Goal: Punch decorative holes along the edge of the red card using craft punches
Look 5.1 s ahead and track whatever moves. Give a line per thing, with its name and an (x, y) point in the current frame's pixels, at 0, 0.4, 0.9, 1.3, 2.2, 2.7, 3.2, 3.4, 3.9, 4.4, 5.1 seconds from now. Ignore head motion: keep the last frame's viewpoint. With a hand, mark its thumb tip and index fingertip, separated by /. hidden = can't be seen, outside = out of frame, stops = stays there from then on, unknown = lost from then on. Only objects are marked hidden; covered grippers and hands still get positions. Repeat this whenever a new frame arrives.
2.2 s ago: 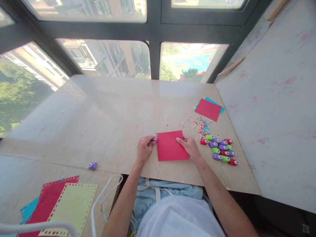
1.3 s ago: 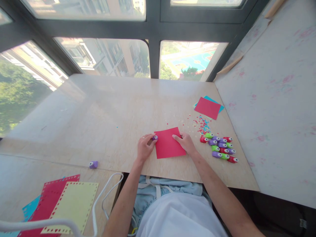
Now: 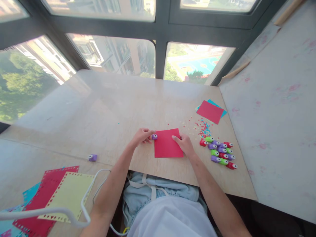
red square card: (168, 144) (168, 144) (168, 143) (167, 143) (168, 144) (168, 144) (169, 143) (169, 143) (168, 143) (163, 149) (191, 144)
purple craft punch: (154, 137) (154, 137) (154, 136) (154, 136) (153, 136) (149, 134) (142, 130) (123, 128) (132, 132) stops
left hand: (156, 131)/(151, 136) (155, 134)/(148, 139) (157, 135)/(150, 139) (157, 135)/(150, 139) (156, 138)/(154, 137) (152, 134)/(150, 133) (139, 128)/(140, 129) (119, 126)/(127, 128) (128, 126)/(129, 127) (129, 126)/(129, 126) (130, 128)/(130, 127)
right hand: (173, 136)/(172, 137) (172, 136)/(172, 137) (173, 136)/(172, 138) (172, 136)/(173, 138) (173, 136)/(173, 138) (174, 136)/(173, 138) (175, 135)/(174, 136) (175, 135)/(174, 137) (174, 135)/(174, 136) (167, 140)/(168, 142) (199, 140)/(199, 142)

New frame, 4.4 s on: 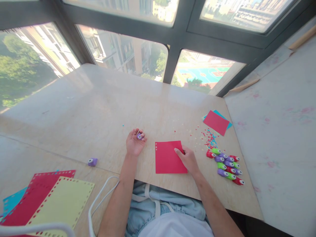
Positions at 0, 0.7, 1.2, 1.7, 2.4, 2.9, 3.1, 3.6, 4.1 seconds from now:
red square card: (170, 157) (200, 155) (166, 150) (178, 131) (165, 118) (173, 115) (182, 119) (198, 134) (188, 137)
left hand: (136, 130)/(137, 130) (137, 132)/(138, 131) (137, 133)/(138, 133) (138, 134)/(138, 134) (140, 135)/(140, 135) stops
right hand: (176, 149)/(175, 151) (210, 152)/(208, 154) (176, 148)/(174, 146) (182, 139)/(183, 137) (163, 127)/(166, 124) (168, 121)/(171, 119) (175, 125)/(179, 124) (191, 138)/(196, 137) (183, 147)/(186, 143)

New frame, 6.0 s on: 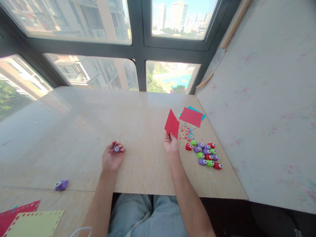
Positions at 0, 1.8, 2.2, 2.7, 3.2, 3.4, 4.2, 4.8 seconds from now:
red square card: (172, 124) (183, 122) (183, 121) (163, 131) (155, 141) (153, 144) (152, 157) (152, 158)
purple craft punch: (117, 149) (117, 149) (116, 149) (116, 149) (119, 148) (121, 147) (122, 143) (122, 145)
left hand: (115, 144)/(115, 143) (115, 144)/(115, 143) (115, 144)/(115, 143) (115, 144)/(114, 144) (117, 145)/(117, 142) (122, 150)/(119, 142) (119, 143)/(120, 139) (121, 145)/(124, 141)
right hand: (170, 133)/(173, 130) (173, 128)/(177, 127) (173, 129)/(177, 127) (165, 140)/(168, 138) (161, 148)/(162, 143) (161, 150)/(160, 145) (161, 152)/(161, 149) (161, 153)/(162, 150)

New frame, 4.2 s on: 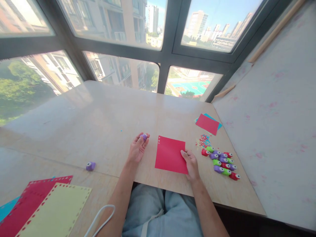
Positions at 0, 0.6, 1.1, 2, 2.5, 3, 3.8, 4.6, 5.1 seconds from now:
red square card: (171, 155) (171, 156) (167, 159) (170, 158) (171, 159) (171, 160) (171, 161) (169, 162) (167, 160)
purple craft punch: (144, 138) (145, 139) (152, 141) (151, 146) (148, 147) stops
left hand: (143, 137)/(142, 134) (145, 139)/(146, 136) (156, 144)/(154, 139) (153, 146)/(156, 141) (151, 148)/(152, 143) (140, 143)/(138, 141) (121, 130)/(121, 132) (134, 127)/(134, 128) (205, 139)/(206, 139)
right hand: (181, 151)/(180, 149) (182, 152)/(181, 150) (179, 154)/(177, 153) (182, 155)/(180, 155) (183, 156)/(181, 156) (183, 156)/(181, 155) (182, 157)/(180, 156) (182, 157)/(178, 157) (181, 158)/(179, 159)

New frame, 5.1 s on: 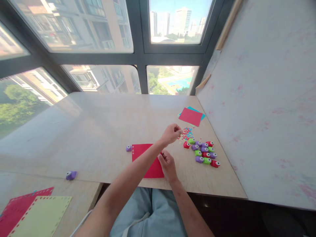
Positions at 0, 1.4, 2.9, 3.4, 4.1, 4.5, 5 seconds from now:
red square card: (145, 159) (148, 158) (158, 168) (159, 168) (158, 168) (160, 174) (151, 147)
purple craft punch: (129, 148) (129, 148) (101, 154) (93, 158) stops
left hand: (182, 132)/(181, 132) (195, 149)/(197, 139) (105, 153)/(103, 147) (117, 153)/(116, 147) (141, 155)/(142, 150) (150, 157)/(151, 153) (134, 147)/(133, 144)
right hand: (159, 154)/(158, 156) (163, 159)/(163, 162) (170, 161)/(174, 155) (171, 161)/(175, 155) (172, 161)/(174, 155) (170, 161)/(173, 156) (170, 162)/(171, 155)

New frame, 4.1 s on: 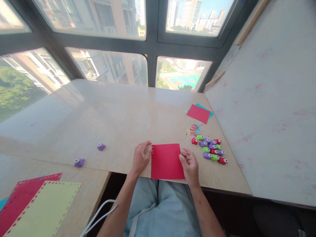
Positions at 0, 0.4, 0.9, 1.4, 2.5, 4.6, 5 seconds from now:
red square card: (167, 161) (169, 167) (160, 140) (164, 141) (170, 149) (168, 147) (168, 152)
purple craft punch: (101, 147) (101, 147) (101, 147) (101, 147) (101, 147) (201, 152) (199, 153)
left hand: (150, 148)/(151, 143) (160, 150)/(160, 146) (145, 139)/(143, 136) (150, 140)/(149, 140) (150, 143)/(151, 141) (200, 155)/(203, 153) (154, 139)/(150, 136)
right hand: (181, 155)/(183, 149) (180, 155)/(181, 150) (180, 156)/(181, 149) (175, 159)/(175, 153) (181, 153)/(183, 147) (179, 150)/(177, 147) (182, 155)/(179, 153)

